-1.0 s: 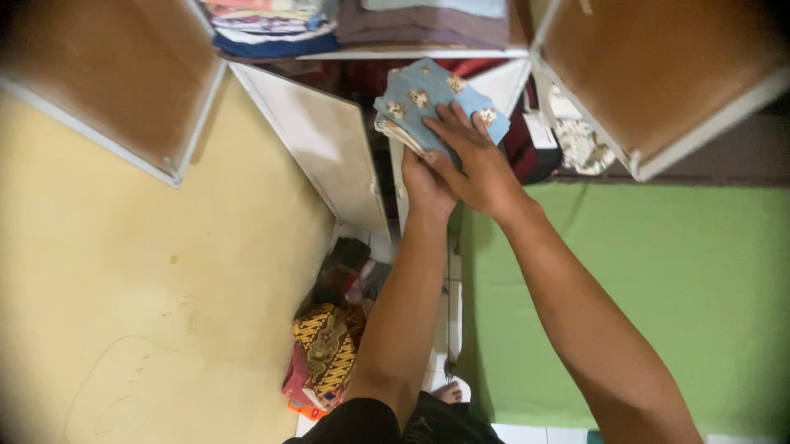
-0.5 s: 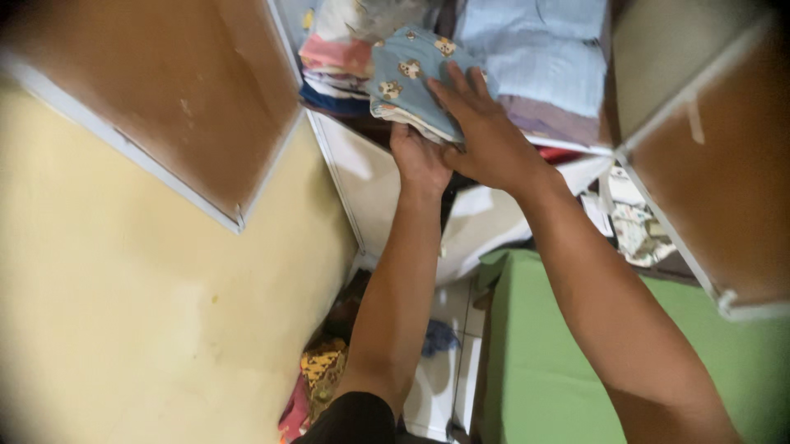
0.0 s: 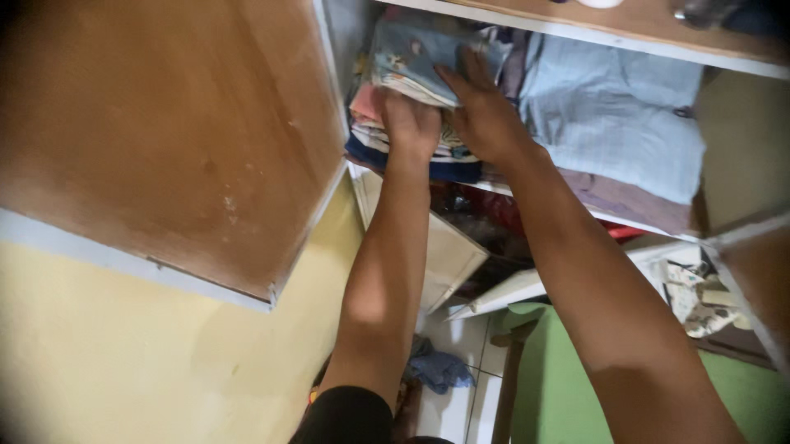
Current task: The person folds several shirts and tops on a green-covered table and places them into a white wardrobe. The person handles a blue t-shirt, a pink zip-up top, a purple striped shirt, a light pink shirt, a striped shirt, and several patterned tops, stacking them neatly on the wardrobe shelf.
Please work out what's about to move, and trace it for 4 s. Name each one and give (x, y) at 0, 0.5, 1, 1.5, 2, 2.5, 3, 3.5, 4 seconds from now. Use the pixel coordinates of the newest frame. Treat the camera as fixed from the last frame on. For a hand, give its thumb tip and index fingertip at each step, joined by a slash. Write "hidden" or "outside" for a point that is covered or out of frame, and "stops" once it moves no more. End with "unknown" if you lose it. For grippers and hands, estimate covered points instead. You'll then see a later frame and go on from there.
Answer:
folded stack of patterned tops with a blue cartoon-print one on top: (430, 59) (426, 83) (426, 77) (425, 74) (433, 96) stops
left hand: (396, 69)/(413, 48) (384, 116)/(370, 87) (426, 91)/(412, 68) (413, 91)/(394, 61) (443, 153)/(428, 114) (502, 273)/(511, 231) (611, 374)/(635, 335) (611, 364)/(641, 325) (536, 309)/(543, 268)
right hand: (459, 115)/(439, 63) (439, 128)/(431, 93) (439, 106)/(436, 81) (440, 110)/(449, 82) (469, 169)/(480, 124) (507, 289)/(533, 238) (624, 396)/(669, 346) (626, 380)/(672, 331) (540, 321)/(578, 273)

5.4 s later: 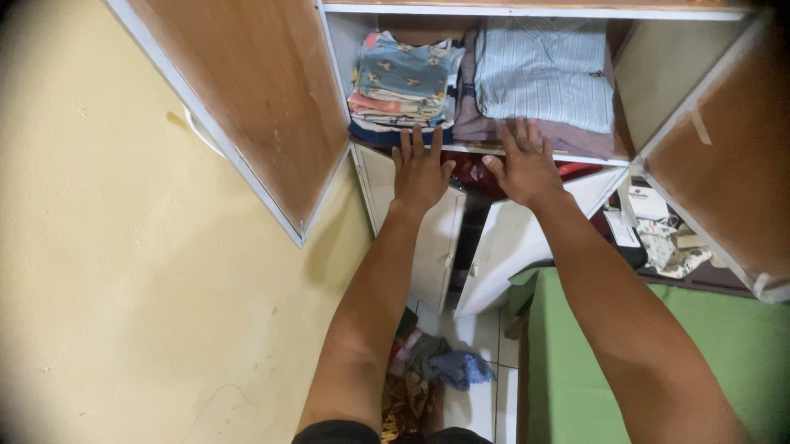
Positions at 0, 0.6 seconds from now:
left hand: (452, 164)/(437, 128) (479, 200)/(465, 163)
right hand: (485, 158)/(502, 122) (520, 200)/(540, 165)

